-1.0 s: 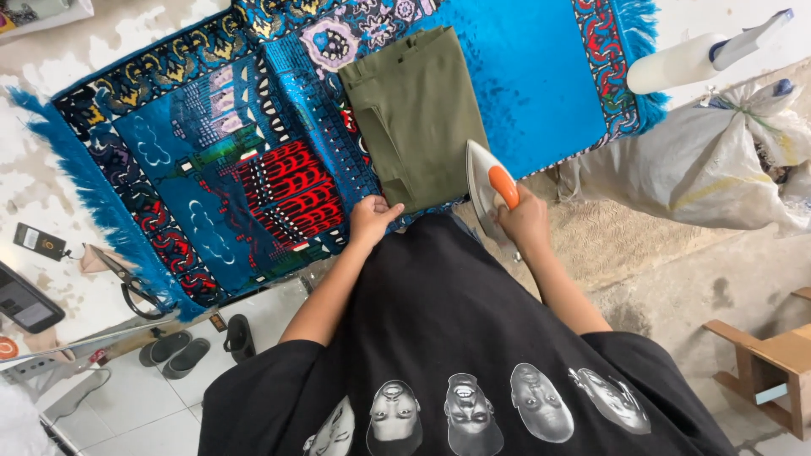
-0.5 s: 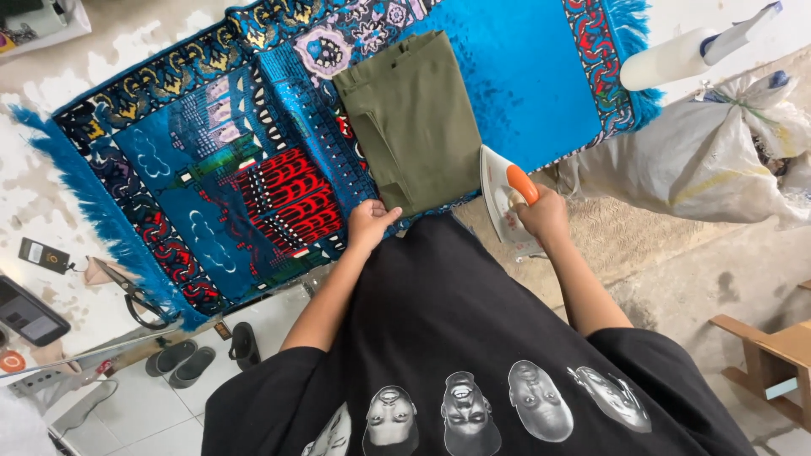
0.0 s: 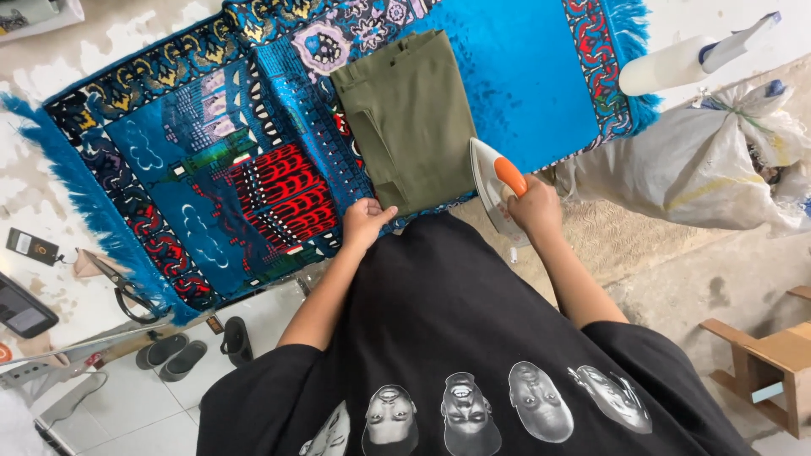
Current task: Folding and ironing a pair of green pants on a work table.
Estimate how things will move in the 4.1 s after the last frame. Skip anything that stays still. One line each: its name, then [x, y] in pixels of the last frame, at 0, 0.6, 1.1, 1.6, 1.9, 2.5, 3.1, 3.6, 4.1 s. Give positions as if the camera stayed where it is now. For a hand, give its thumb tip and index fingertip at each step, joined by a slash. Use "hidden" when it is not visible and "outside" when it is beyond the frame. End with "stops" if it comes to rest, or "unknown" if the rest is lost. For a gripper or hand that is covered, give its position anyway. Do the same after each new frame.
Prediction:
iron with orange handle: [497, 186] [495, 168] [519, 171] [481, 171] [486, 190] [542, 84] [562, 116] [505, 120] [266, 146]
folded olive green pants: [408, 123] [408, 123] [408, 123] [408, 123] [408, 123] [408, 123] [411, 130] [343, 155] [150, 281]
left hand: [394, 209]/[380, 206] [394, 209]/[380, 207] [394, 209]/[380, 206] [394, 209]/[379, 206] [393, 208]/[379, 204] [391, 208]/[369, 195] [408, 181]/[392, 166] [338, 206]/[320, 178] [168, 323]/[139, 303]
right hand: [512, 200]/[516, 187] [513, 179]/[518, 169] [533, 185]/[541, 177] [495, 181]/[503, 172] [500, 203]/[507, 195] [554, 105]/[564, 102] [544, 130]/[556, 131] [499, 139]/[503, 132] [279, 172]/[291, 164]

